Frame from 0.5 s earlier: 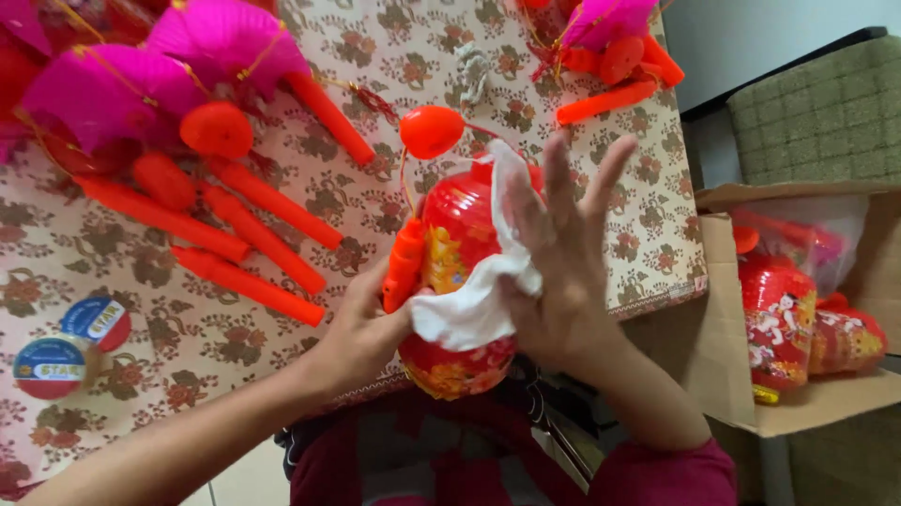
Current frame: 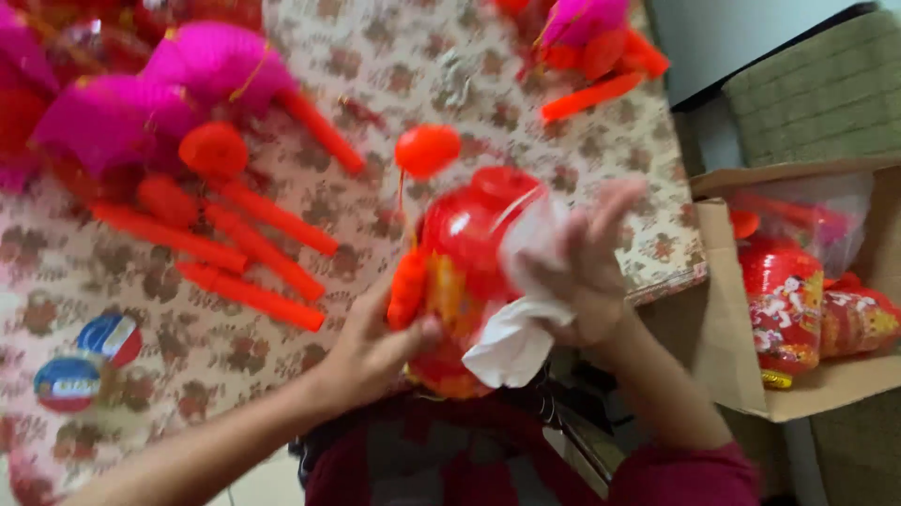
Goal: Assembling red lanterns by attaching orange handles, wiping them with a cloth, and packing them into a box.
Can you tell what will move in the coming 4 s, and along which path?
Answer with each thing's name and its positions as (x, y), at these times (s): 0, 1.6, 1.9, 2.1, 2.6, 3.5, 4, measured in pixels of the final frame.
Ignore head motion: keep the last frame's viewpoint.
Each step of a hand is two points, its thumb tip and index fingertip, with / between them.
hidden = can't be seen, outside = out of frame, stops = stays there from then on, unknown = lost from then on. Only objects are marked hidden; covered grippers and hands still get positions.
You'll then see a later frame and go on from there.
red lantern with orange handle: (465, 274) (399, 276) (346, 212) (298, 207) (591, 276) outside outside
white cloth: (521, 309) (484, 264) (446, 313) (472, 251) (562, 304) hidden hidden
left hand: (438, 321)/(445, 272) (324, 321)/(334, 271) (295, 272)/(325, 238) (306, 273)/(332, 259) unknown
right hand: (627, 199)/(574, 205) (481, 292)/(487, 243) (464, 322)/(438, 330) (465, 272)/(477, 219) (547, 288)/(594, 210) outside outside

